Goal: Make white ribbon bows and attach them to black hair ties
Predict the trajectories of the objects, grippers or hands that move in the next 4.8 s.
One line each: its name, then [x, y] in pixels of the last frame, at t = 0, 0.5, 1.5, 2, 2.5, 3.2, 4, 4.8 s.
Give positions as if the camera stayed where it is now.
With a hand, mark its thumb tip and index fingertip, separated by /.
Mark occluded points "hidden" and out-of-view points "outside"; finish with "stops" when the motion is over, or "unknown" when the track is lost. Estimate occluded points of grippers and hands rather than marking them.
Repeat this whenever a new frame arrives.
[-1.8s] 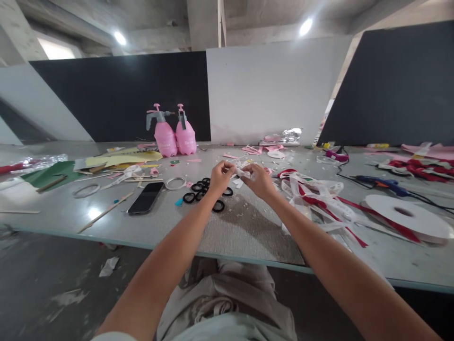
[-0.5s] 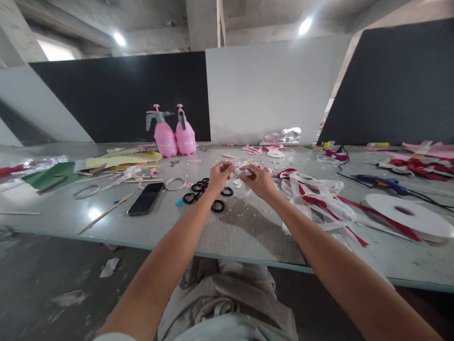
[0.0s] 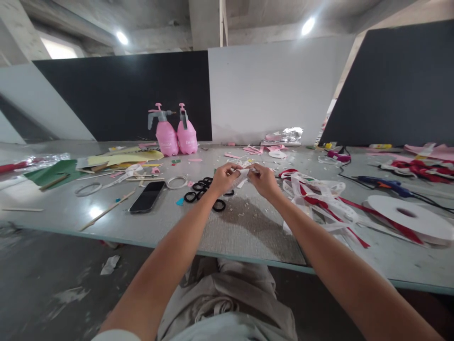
left hand: [240, 172]/[242, 170] [242, 173]/[242, 174] [243, 169]/[241, 172] [240, 166]/[234, 176] [237, 164]/[232, 173] [243, 171]/[238, 167] [240, 172]/[240, 166] [233, 164]/[235, 170]

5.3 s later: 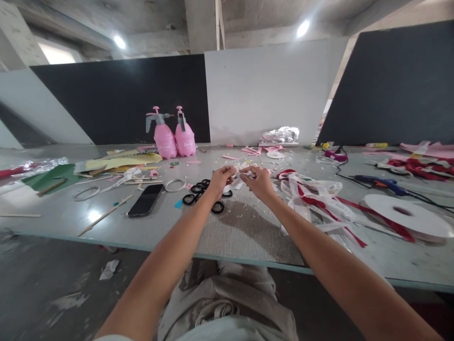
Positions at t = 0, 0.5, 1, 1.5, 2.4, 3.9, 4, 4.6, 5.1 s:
left hand: [237, 169]/[235, 171] [238, 170]/[234, 166] [241, 175]/[238, 159] [240, 181]/[242, 165] [236, 179]/[243, 167] [242, 172]/[241, 165] [242, 173]/[240, 166] [242, 172]/[239, 166] [243, 171]/[243, 174]
right hand: [241, 175]/[240, 174] [244, 173]/[243, 172] [246, 170]/[248, 162] [245, 170]/[247, 165] [250, 168]/[252, 162] [247, 167]/[249, 173] [250, 166]/[251, 171] [244, 169]/[246, 176] [243, 170]/[248, 178]

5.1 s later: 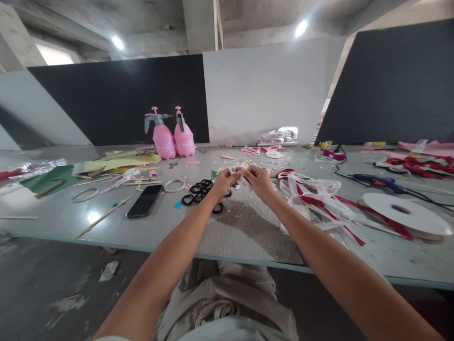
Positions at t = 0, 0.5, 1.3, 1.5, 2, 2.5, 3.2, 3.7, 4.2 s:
left hand: [242, 171]/[242, 174] [234, 166]/[234, 172] [238, 169]/[239, 175] [233, 166]/[234, 172] [234, 166]/[234, 172] [233, 165]/[234, 171] [242, 175]/[241, 165] stops
right hand: [242, 170]/[247, 178] [242, 174]/[242, 174] [246, 174]/[248, 177] [243, 174]/[242, 174] [240, 175]/[236, 172] [231, 184]/[231, 172] [246, 174]/[240, 169] [245, 171]/[247, 177] [247, 171]/[247, 169]

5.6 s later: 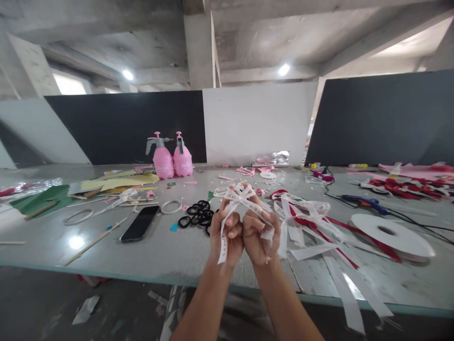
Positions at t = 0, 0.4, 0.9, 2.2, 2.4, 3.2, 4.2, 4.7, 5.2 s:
white ribbon bow: [241, 199] [245, 219] [242, 222] [242, 223] [243, 227] [240, 225] [247, 225] [244, 223] [242, 225]
left hand: [228, 211]/[231, 197] [248, 240]/[241, 207] [244, 239]/[242, 212] [254, 249]/[237, 208] [249, 245]/[246, 215] [230, 233]/[231, 212] [242, 233]/[244, 217] [242, 230]/[244, 215] [243, 235]/[234, 212]
right hand: [265, 211]/[265, 187] [250, 219]/[242, 206] [247, 224]/[241, 218] [245, 229]/[240, 214] [247, 233]/[239, 221] [254, 232]/[244, 210] [256, 233]/[248, 210] [249, 226]/[245, 213] [248, 228]/[243, 212]

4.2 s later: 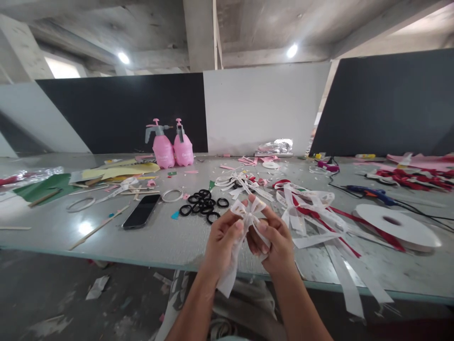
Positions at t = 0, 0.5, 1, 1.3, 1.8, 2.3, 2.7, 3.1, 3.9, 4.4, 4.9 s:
white ribbon bow: [248, 214] [246, 212] [243, 214] [241, 214] [236, 213] [250, 213] [243, 217] [241, 218] [243, 220] [240, 220] [239, 219]
left hand: [244, 222]/[246, 206] [243, 219]/[246, 204] [244, 224]/[235, 200] [240, 224]/[236, 202] [239, 216]/[236, 205] [245, 225]/[248, 211] [240, 217]/[239, 214] [230, 211]/[231, 219] [243, 222]/[238, 230] [239, 220]/[238, 223] [238, 218]/[236, 222]
right hand: [258, 222]/[250, 199] [250, 215]/[247, 202] [250, 217]/[244, 201] [246, 219]/[243, 202] [242, 224]/[236, 216] [249, 210]/[247, 213] [244, 217]/[242, 221] [247, 213]/[250, 224] [246, 218]/[246, 224] [243, 220]/[242, 223] [242, 221]/[239, 227]

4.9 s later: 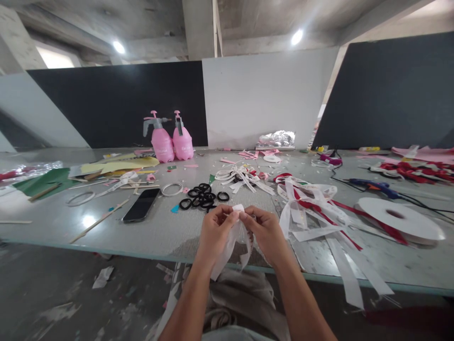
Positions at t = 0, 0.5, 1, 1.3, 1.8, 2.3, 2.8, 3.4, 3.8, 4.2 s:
left hand: [237, 212]/[236, 216] [240, 213]/[236, 221] [241, 214]/[244, 218] [247, 218]/[246, 218] [245, 217]/[247, 220] [240, 210]/[240, 209] [245, 219]/[243, 227] [239, 218]/[240, 213] [240, 219]/[238, 224] [239, 217]/[239, 223]
right hand: [242, 215]/[239, 220] [242, 213]/[241, 218] [246, 213]/[247, 223] [244, 212]/[246, 218] [246, 213]/[246, 222] [245, 208]/[242, 214] [250, 209]/[250, 221] [242, 219]/[244, 226] stops

